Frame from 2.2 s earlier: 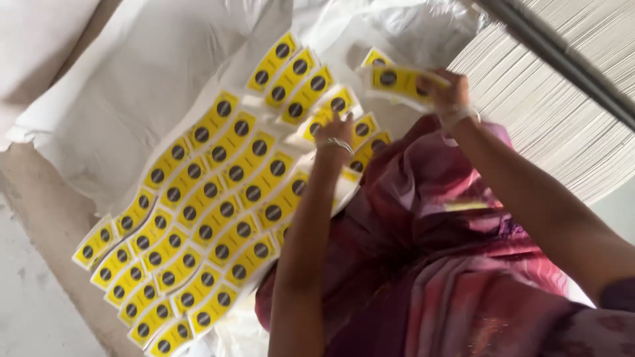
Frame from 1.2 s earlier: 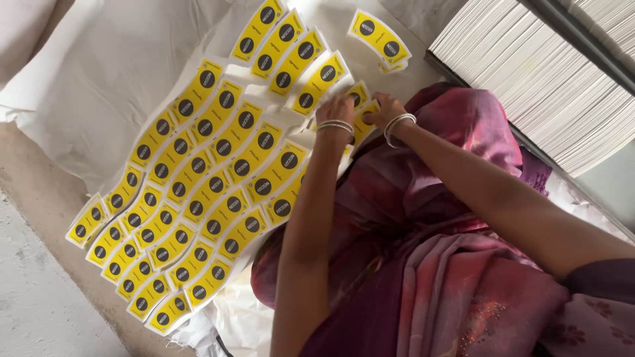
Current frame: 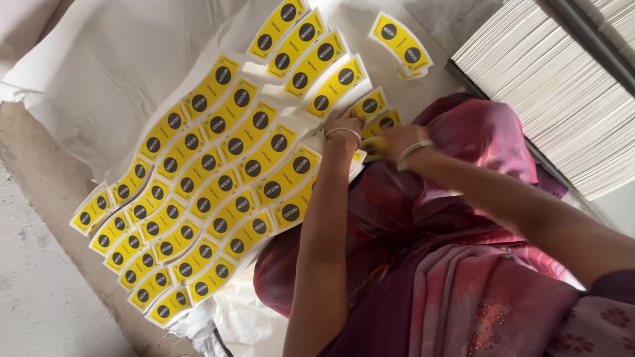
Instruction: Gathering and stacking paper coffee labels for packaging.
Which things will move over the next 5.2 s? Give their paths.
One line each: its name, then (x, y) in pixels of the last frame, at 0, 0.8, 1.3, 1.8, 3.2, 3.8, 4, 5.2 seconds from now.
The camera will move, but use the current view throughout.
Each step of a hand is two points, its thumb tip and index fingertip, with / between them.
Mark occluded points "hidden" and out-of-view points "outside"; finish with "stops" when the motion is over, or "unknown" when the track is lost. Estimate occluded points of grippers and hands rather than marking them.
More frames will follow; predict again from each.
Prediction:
stack of yellow coffee labels: (400, 44) (398, 56) (393, 68) (386, 43) (395, 45) (385, 67) (303, 119) (180, 193)
left hand: (358, 130)/(355, 124) (396, 73)/(380, 64) (372, 58)/(388, 60) (397, 96)/(407, 95) (408, 191)/(409, 164) (374, 178)/(343, 131) (323, 166)/(242, 123) (188, 218)/(94, 211)
right hand: (386, 153)/(385, 138) (405, 55)/(415, 43) (381, 61)/(395, 58) (387, 71)/(387, 22) (393, 47)/(381, 30) (410, 73)/(378, 36) (329, 130)/(272, 105) (225, 202)/(171, 166)

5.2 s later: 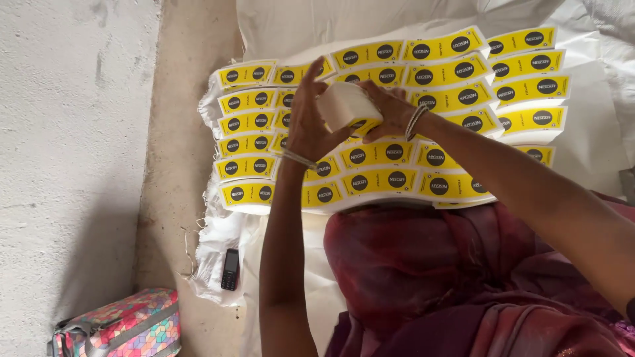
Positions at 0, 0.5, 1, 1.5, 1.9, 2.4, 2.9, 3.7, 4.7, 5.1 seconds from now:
stack of yellow coffee labels: (349, 109) (362, 119) (363, 123) (359, 128) (348, 127) (348, 125) (348, 131) (521, 187) (631, 323) outside
left hand: (351, 130)/(317, 62) (356, 157)/(333, 98) (358, 161)/(336, 95) (354, 162)/(332, 94) (285, 137)/(278, 118) (347, 141)/(296, 101) (349, 157)/(296, 104) (522, 215)/(531, 158) (565, 264)/(582, 240) (560, 264)/(583, 241)
right hand: (364, 145)/(353, 86) (374, 136)/(368, 91) (399, 98)/(392, 83) (357, 139)/(359, 76) (368, 150)/(354, 98) (370, 145)/(358, 98) (379, 138)/(344, 98) (521, 222)/(553, 166) outside (590, 306)/outside

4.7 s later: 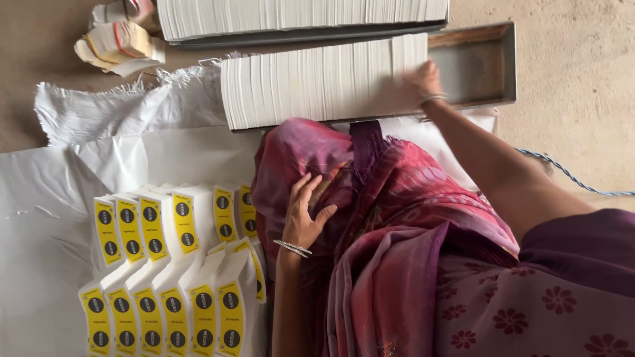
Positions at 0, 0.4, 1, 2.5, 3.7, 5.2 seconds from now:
stack of yellow coffee labels: (410, 71) (413, 74) (413, 66) (420, 68) (420, 59) hidden
left hand: (339, 207)/(319, 176) (340, 204)/(321, 174) (342, 203)/(320, 171) (342, 202)/(321, 170) (340, 202)/(317, 169) (139, 208)/(139, 200)
right hand: (415, 72)/(441, 55) (390, 127)/(425, 62) (390, 77)/(430, 32) (398, 117)/(400, 78) (419, 101)/(440, 68) (166, 222)/(153, 196)

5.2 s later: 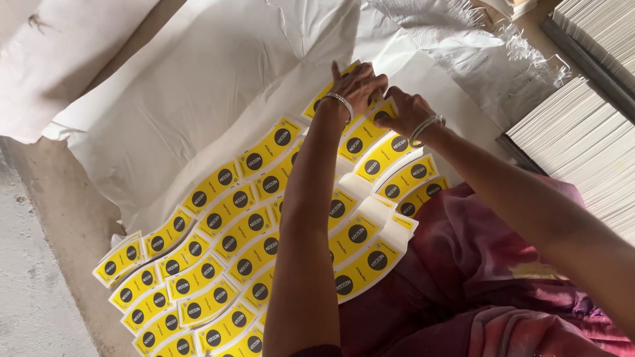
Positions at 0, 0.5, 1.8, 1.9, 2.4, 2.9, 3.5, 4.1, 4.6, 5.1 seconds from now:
stack of yellow coffee labels: (367, 133) (385, 143) (450, 113) (450, 113) (450, 113) (450, 113) (452, 104) (418, 72) (445, 71) (445, 71)
small bundle of yellow coffee labels: hidden hidden (351, 116) (348, 116) (351, 115) (457, 154) (453, 103) hidden hidden hidden
small bundle of yellow coffee labels: (327, 95) (327, 95) (327, 95) (327, 95) (331, 86) (338, 89) (342, 81) (342, 65) (345, 69) (333, 63)
left hand: (371, 98)/(377, 93) (362, 94)/(372, 92) (340, 69)/(337, 74) (342, 69)/(338, 74) (353, 84)/(341, 75) (342, 86)/(329, 76) (351, 98)/(336, 71) (348, 97)/(331, 61) (349, 100)/(335, 71) (344, 92)/(328, 63)
right hand: (376, 126)/(386, 101) (374, 143)/(369, 128) (368, 97)/(374, 86) (363, 101)/(370, 83) (357, 109)/(367, 89) (471, 143)/(483, 135) (464, 127)/(487, 112) (407, 82)/(421, 49) (430, 79)/(437, 62) (361, 69)/(365, 56)

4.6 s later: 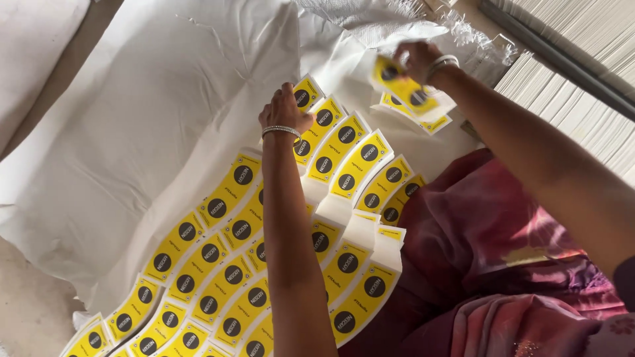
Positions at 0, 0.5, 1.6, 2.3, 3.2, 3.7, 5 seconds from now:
stack of yellow coffee labels: (417, 111) (417, 111) (417, 111) (410, 110) (394, 106) (399, 89) (399, 80)
small bundle of yellow coffee labels: (297, 104) (293, 99) (372, 26) hidden hidden hidden hidden
left hand: (313, 118)/(292, 91) (306, 113)/(283, 86) (250, 128)/(251, 136) (389, 101)/(393, 107) (412, 146)/(421, 144) (482, 264)/(476, 221) (357, 80)/(358, 87)
right hand: (390, 80)/(393, 62) (318, 86)/(319, 71) (389, 30)/(390, 27) (425, 86)/(426, 82) (394, 125)/(396, 83) (406, 93)/(386, 74) (408, 116)/(406, 64)

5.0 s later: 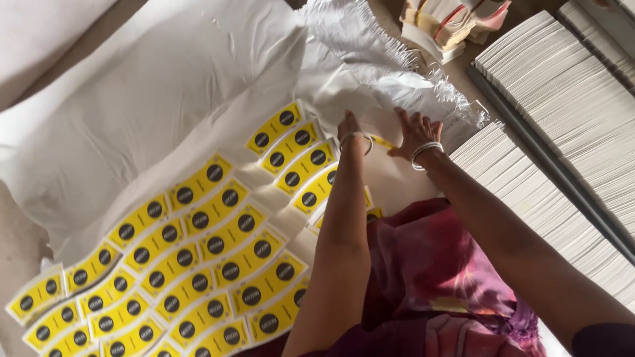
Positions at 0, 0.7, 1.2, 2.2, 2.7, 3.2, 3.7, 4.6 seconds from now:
stack of yellow coffee labels: (389, 127) (395, 124) (387, 125) (631, 264) (573, 257) (595, 254) (597, 251) (575, 257)
left hand: (349, 107)/(348, 113) (346, 88)/(359, 94) (309, 109)/(320, 102) (437, 228)/(440, 186) (429, 227)/(433, 187) (421, 223)/(424, 186) (417, 222)/(415, 185) (417, 227)/(415, 188)
right hand: (389, 155)/(398, 107) (393, 147)/(400, 107) (385, 134)/(383, 108) (610, 255)/outside (583, 248)/(613, 269) (541, 267)/(607, 250) (547, 268)/(596, 252) (610, 270)/(613, 288)

